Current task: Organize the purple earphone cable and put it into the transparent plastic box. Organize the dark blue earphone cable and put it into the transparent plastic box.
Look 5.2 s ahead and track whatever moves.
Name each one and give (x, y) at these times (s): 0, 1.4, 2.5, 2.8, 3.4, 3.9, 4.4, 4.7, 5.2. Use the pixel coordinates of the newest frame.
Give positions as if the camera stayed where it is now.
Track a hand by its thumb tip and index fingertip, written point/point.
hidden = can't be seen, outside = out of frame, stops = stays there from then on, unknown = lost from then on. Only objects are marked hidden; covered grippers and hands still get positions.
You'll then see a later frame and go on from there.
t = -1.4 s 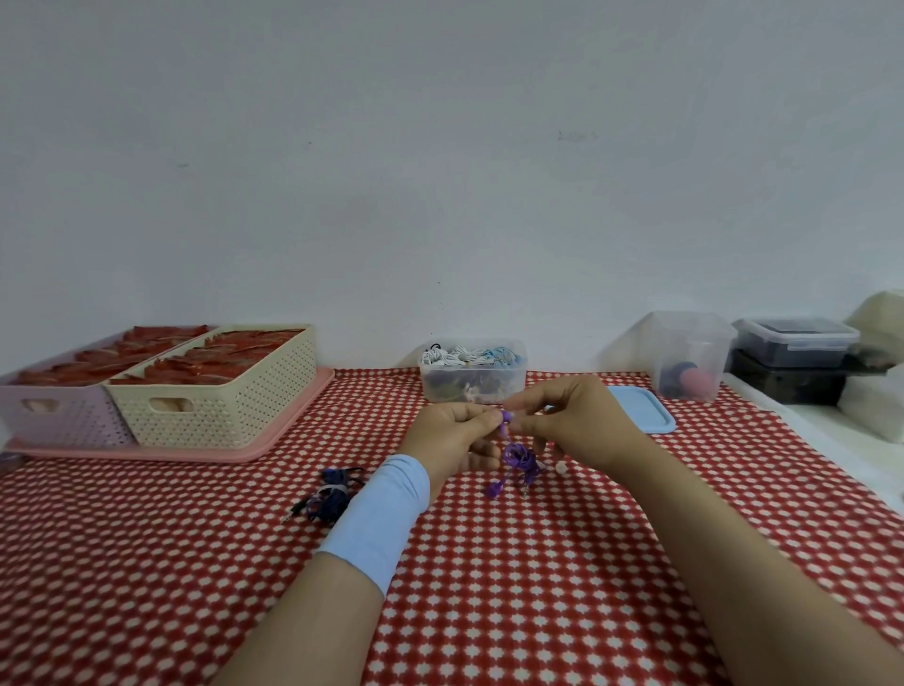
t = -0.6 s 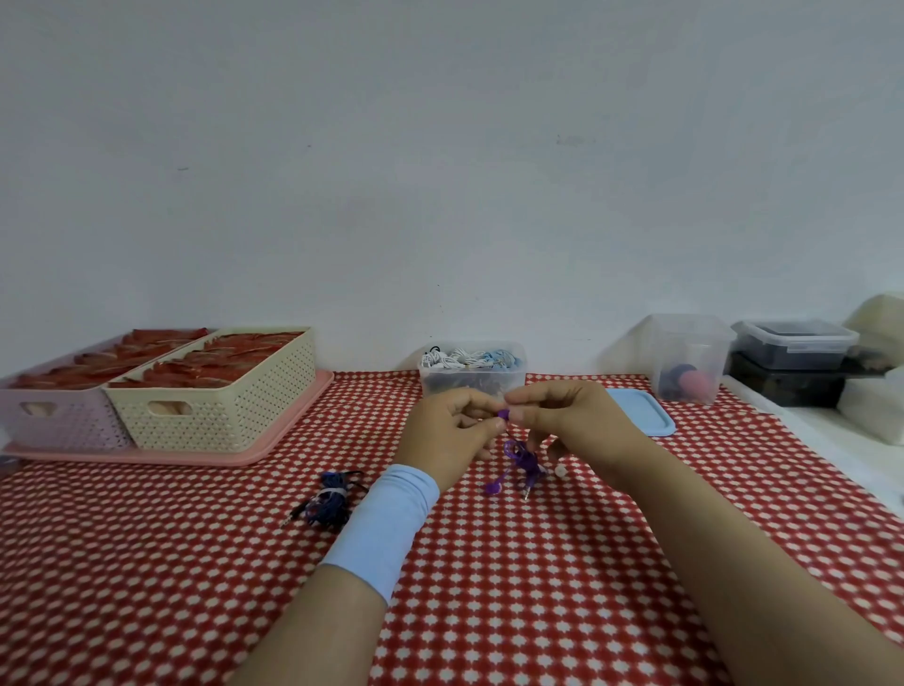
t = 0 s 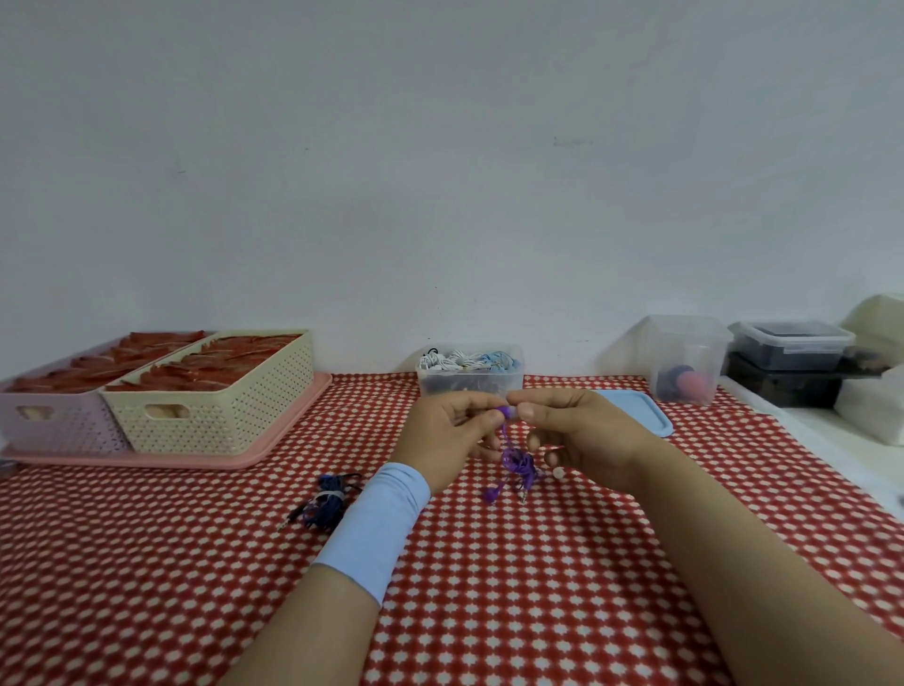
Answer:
purple earphones: (518, 465) (500, 435) (480, 324) (472, 332) (471, 354) stops
dark blue earphones: (326, 505) (326, 505) (326, 505) (326, 505) (326, 505) (326, 505) (353, 447) (458, 432) (454, 465)
left hand: (495, 417)/(509, 407) (484, 402)/(486, 374) (447, 331)/(454, 317) (458, 346)/(457, 352) (450, 335)/(458, 328) (366, 437)/(356, 445) (374, 431)/(369, 446) (467, 424)/(476, 423) (456, 437)/(464, 423)
right hand: (516, 414)/(502, 406) (497, 450)/(493, 444) (491, 332)/(489, 315) (480, 332)/(483, 326) (483, 334)/(477, 330) (371, 477)/(374, 470) (408, 432)/(410, 443) (500, 414)/(511, 429) (532, 446)/(523, 442)

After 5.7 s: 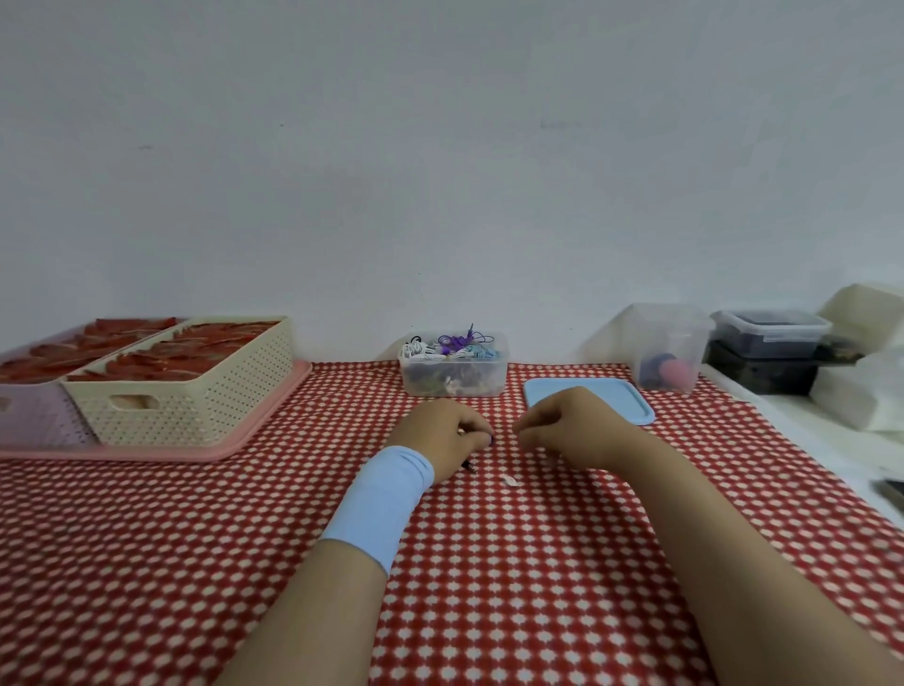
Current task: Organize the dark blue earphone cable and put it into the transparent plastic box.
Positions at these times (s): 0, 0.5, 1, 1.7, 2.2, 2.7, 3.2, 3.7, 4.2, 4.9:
dark blue earphones: (470, 455) (447, 467) (457, 472) (463, 473) (464, 472) (464, 473) (471, 477) stops
small white ear tip: (523, 427) (504, 392) (498, 397) (500, 403) (499, 402) (502, 404) (505, 401) (502, 407) (497, 401) (498, 396)
left hand: (490, 433)/(496, 431) (472, 397)/(489, 394) (483, 396)/(495, 394) (489, 406)/(504, 404) (484, 400)/(497, 403) (495, 409)/(506, 403) (497, 409)/(509, 402) (490, 409)/(499, 404) (494, 412)/(496, 398) (488, 397)/(499, 394)
right hand: (517, 435)/(513, 435) (507, 393)/(496, 393) (502, 395)/(489, 393) (504, 399)/(491, 397) (506, 395)/(494, 394) (505, 405)/(489, 403) (506, 403)/(495, 402) (502, 412)/(500, 402) (504, 407)/(498, 402) (502, 402)/(494, 394)

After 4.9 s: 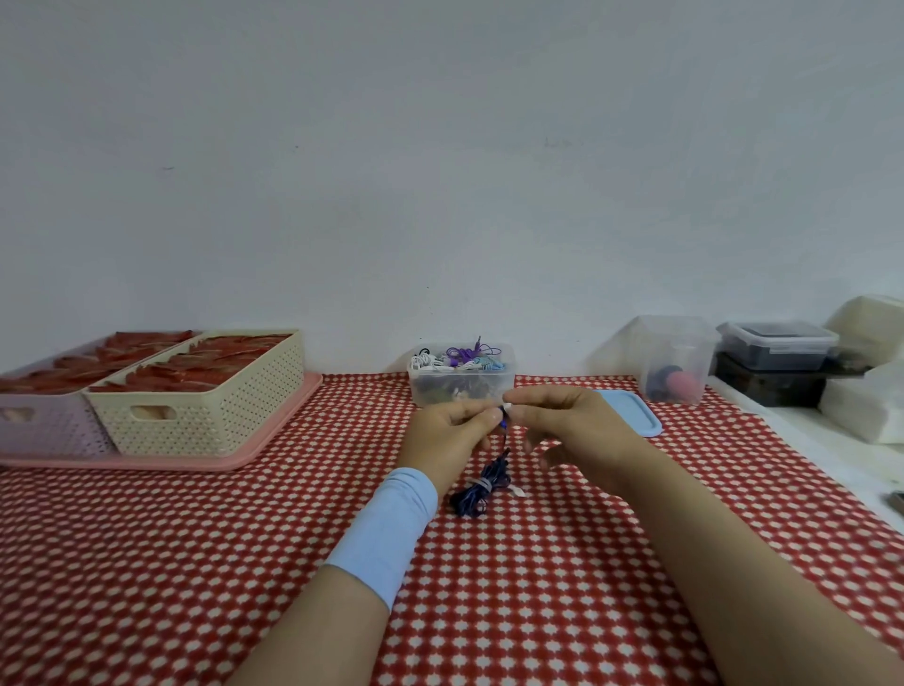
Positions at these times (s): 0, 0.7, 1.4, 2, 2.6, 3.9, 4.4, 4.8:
dark blue earphones: (482, 485) (479, 478) (483, 462) stops
small white ear tip: (517, 491) (520, 491) (510, 446) (508, 425) (509, 425) (509, 420) stops
left hand: (496, 408)/(507, 405) (459, 419)/(452, 413) (486, 432)/(492, 422) (504, 427)/(507, 422) (504, 424)/(507, 407) (505, 421)/(513, 406) (505, 415)/(513, 417) (500, 416)/(509, 426)
right hand: (509, 413)/(502, 405) (509, 481)/(516, 469) (514, 437)/(508, 449) (511, 429)/(503, 430) (513, 423)/(505, 437) (514, 416)/(505, 407) (514, 414)/(503, 414) (513, 413)/(505, 425)

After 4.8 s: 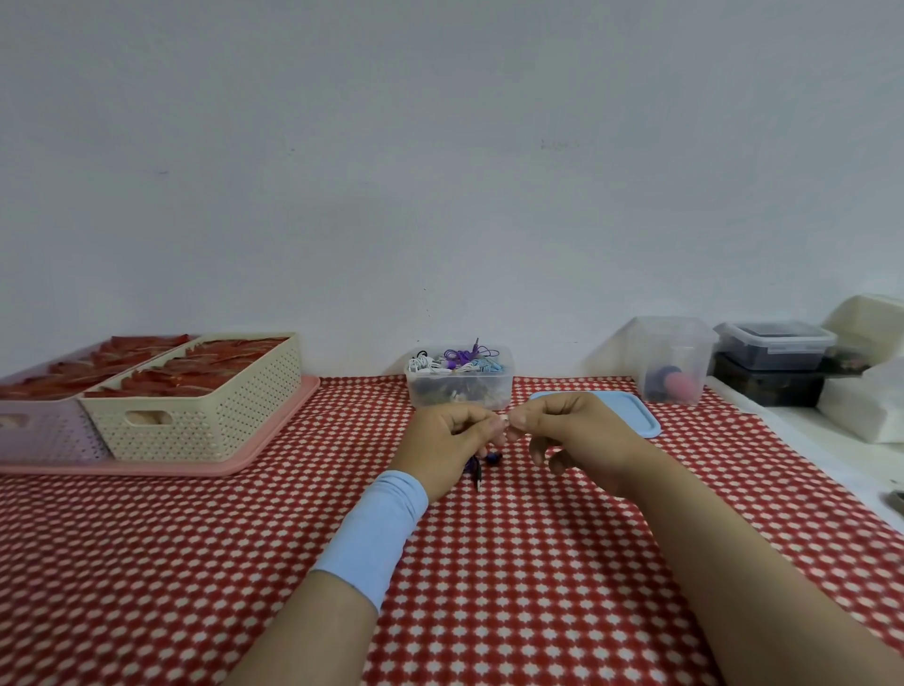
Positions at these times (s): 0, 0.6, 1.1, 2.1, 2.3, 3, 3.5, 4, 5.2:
dark blue earphones: (479, 465) (479, 465) (479, 465) (472, 468) (469, 469) (473, 479) (476, 484) stops
left hand: (498, 419)/(507, 429) (501, 424)/(508, 408) (504, 436)/(499, 417) (485, 406)/(507, 401) (488, 412)/(501, 398) (499, 421)/(509, 422) (501, 424)/(511, 425) (500, 418)/(512, 419) (501, 430)/(505, 426)
right hand: (511, 415)/(502, 428) (508, 415)/(505, 435) (506, 425)/(498, 427) (526, 410)/(515, 412) (520, 405)/(507, 407) (511, 418)/(497, 416) (508, 419)/(495, 420) (512, 413)/(499, 413) (514, 424)/(501, 424)

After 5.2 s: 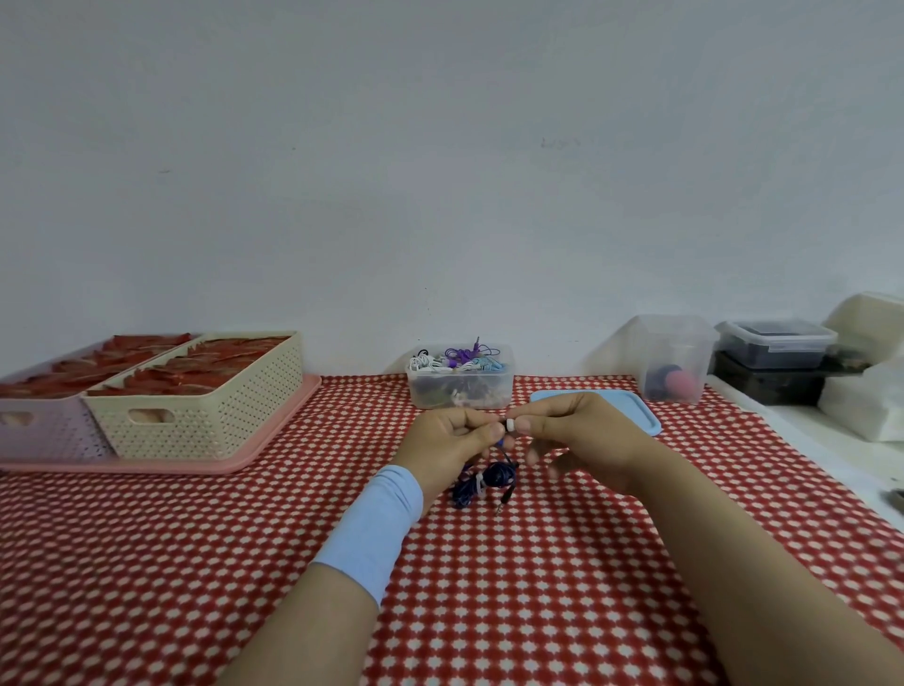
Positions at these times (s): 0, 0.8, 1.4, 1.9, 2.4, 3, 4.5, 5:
right hand: (515, 422)/(502, 422) (508, 419)/(503, 422) (510, 424)/(508, 437) (513, 413)/(499, 427) (513, 407)/(500, 403) (511, 412)/(499, 412) stops

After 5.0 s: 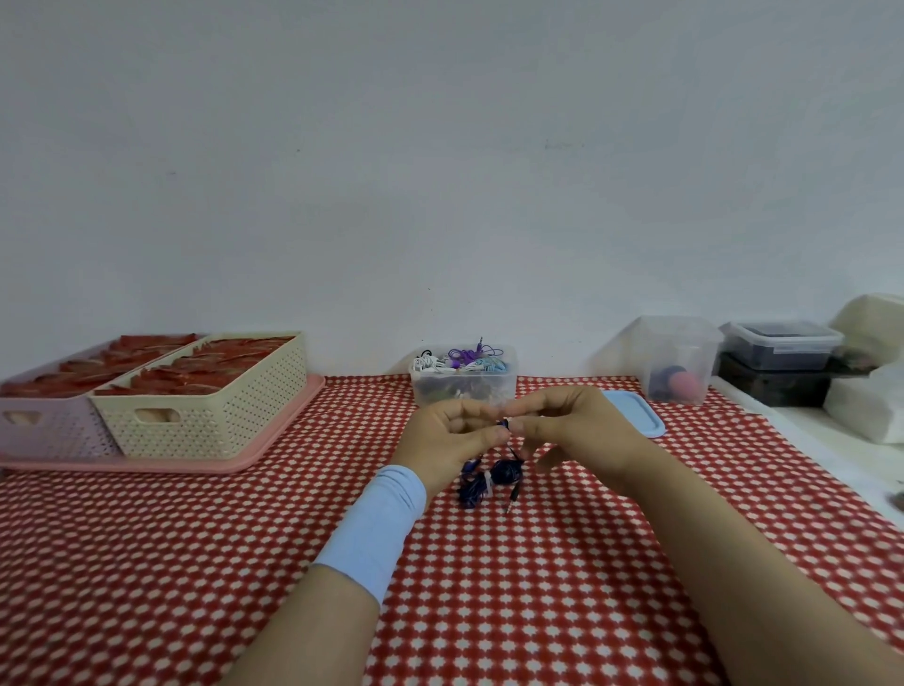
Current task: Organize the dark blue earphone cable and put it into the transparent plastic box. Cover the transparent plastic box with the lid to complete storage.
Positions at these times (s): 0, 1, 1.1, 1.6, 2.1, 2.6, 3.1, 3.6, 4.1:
dark blue earphones: (489, 480) (479, 460) (475, 459) (469, 455) (470, 310) (454, 357) (466, 362) (451, 361) (451, 361)
light blue box lid: (631, 412) (631, 412) (631, 412) (631, 412) (631, 412) (631, 412) (631, 412) (631, 412) (605, 346)
small white ear tip: (506, 421) (455, 409) (454, 409) (443, 410) hidden hidden hidden hidden hidden
left hand: (506, 434)/(503, 415) (463, 420)/(460, 405) (459, 422)/(459, 404) (447, 422)/(444, 404) (445, 303)/(444, 293) (433, 340)/(438, 337) (467, 370)/(464, 352) (536, 348)/(543, 342) (562, 419)/(567, 398)
right hand: (511, 421)/(502, 413) (472, 458)/(479, 456) (476, 455)/(477, 436) (455, 463)/(478, 461) (484, 316)/(476, 309) (469, 355)/(468, 350) (483, 352)/(465, 357) (562, 381)/(546, 355) (592, 416)/(585, 395)

